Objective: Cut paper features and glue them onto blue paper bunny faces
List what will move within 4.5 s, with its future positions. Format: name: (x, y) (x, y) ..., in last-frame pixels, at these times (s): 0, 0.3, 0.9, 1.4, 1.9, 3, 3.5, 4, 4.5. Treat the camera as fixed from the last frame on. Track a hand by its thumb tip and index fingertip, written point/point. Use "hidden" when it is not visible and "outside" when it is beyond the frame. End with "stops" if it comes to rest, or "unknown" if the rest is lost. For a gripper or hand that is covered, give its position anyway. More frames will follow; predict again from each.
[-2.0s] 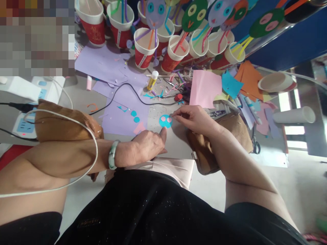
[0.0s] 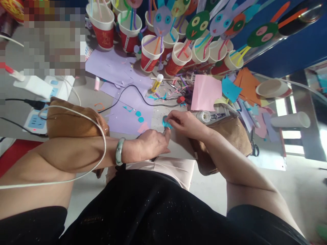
small pink paper scrap: (143, 127) (143, 127) (143, 127) (143, 127) (143, 127) (163, 109) (180, 104) (176, 103) (197, 97)
left hand: (168, 152)/(168, 128) (168, 151)/(166, 129) (168, 151)/(167, 127) (169, 151)/(166, 129) (169, 149)/(160, 137) (170, 144)/(165, 124) (168, 142)/(165, 126) (168, 142)/(167, 125) (180, 141)/(172, 138)
right hand: (170, 121)/(168, 123) (168, 120)/(166, 123) (173, 116)/(171, 117) (168, 124)/(167, 125) (146, 124)/(145, 122) (165, 112)/(166, 110) (180, 107)/(181, 110) (175, 109)/(177, 112) (193, 103)/(194, 108)

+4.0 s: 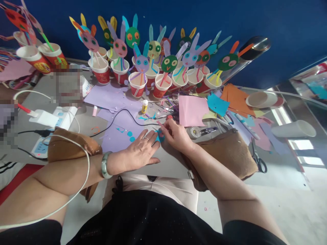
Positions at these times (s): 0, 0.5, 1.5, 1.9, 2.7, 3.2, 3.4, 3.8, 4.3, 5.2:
pink paper sheet: (193, 110) (193, 110) (193, 110) (193, 110) (193, 110) (193, 110) (193, 110) (193, 110) (193, 105) (231, 95)
small pink paper scrap: (162, 122) (176, 117) (152, 126) (139, 150) (139, 150) (139, 150) (139, 150) hidden hidden hidden
left hand: (159, 160)/(157, 143) (166, 159)/(161, 156) (152, 123)/(147, 125) (153, 127)/(153, 129) (151, 121)/(147, 122) (144, 127)/(145, 127) (141, 125)/(144, 123) (153, 139)/(152, 140) (153, 144)/(153, 142) (153, 145)/(153, 141)
right hand: (161, 127)/(164, 130) (173, 123)/(176, 127) (174, 120)/(173, 123) (172, 120)/(171, 123) (167, 122)/(166, 123) (164, 126)/(164, 130) (162, 128)/(161, 131) (153, 141)/(155, 141) (176, 124)/(180, 116) (238, 105)/(232, 104)

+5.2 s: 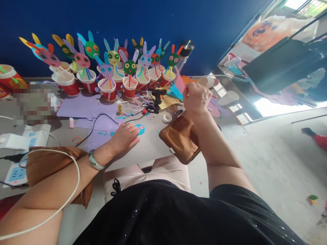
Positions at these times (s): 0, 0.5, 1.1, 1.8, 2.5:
pink paper sheet: (180, 82) (177, 94) (171, 98) stops
left hand: (137, 138)/(136, 135) (139, 138)/(137, 134) (139, 138)/(138, 133) (139, 139)/(138, 134) (142, 144)/(140, 145)
right hand: (186, 88)/(184, 89) (182, 101)/(180, 100) (172, 105)/(169, 103) (210, 73)/(196, 79) (153, 107)/(152, 108)

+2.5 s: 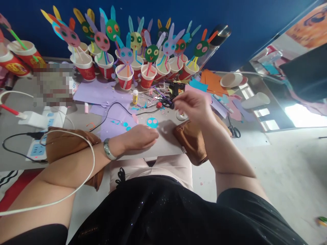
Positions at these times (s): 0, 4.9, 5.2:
left hand: (155, 139)/(152, 139) (157, 141)/(155, 138) (156, 141)/(154, 131)

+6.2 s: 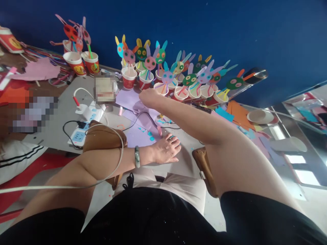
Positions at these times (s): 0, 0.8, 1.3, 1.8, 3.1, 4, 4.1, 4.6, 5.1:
tiny pale paper strip: hidden hidden hidden hidden (182, 133) (185, 125) (186, 125) (186, 127) (185, 128)
left hand: (177, 159)/(176, 148) (176, 157)/(174, 147) (177, 155)/(175, 146) (176, 156)/(175, 147) (187, 131)/(179, 134) (183, 125)/(181, 126) (183, 125)/(183, 125) (184, 127)/(186, 132) (190, 128)/(185, 131)
right hand: (146, 100)/(142, 100) (155, 105)/(151, 106) unknown

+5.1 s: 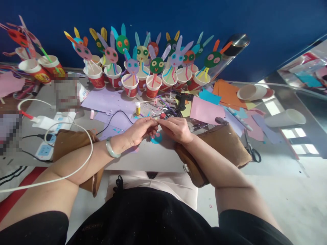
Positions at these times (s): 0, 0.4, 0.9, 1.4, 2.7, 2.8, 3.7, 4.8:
right hand: (161, 125)/(156, 122) (158, 122)/(158, 122) (158, 120)/(161, 125) (158, 121)/(161, 125) (159, 121)/(162, 125) (159, 122)/(162, 125) (158, 123)/(161, 126) (238, 134)/(242, 139)

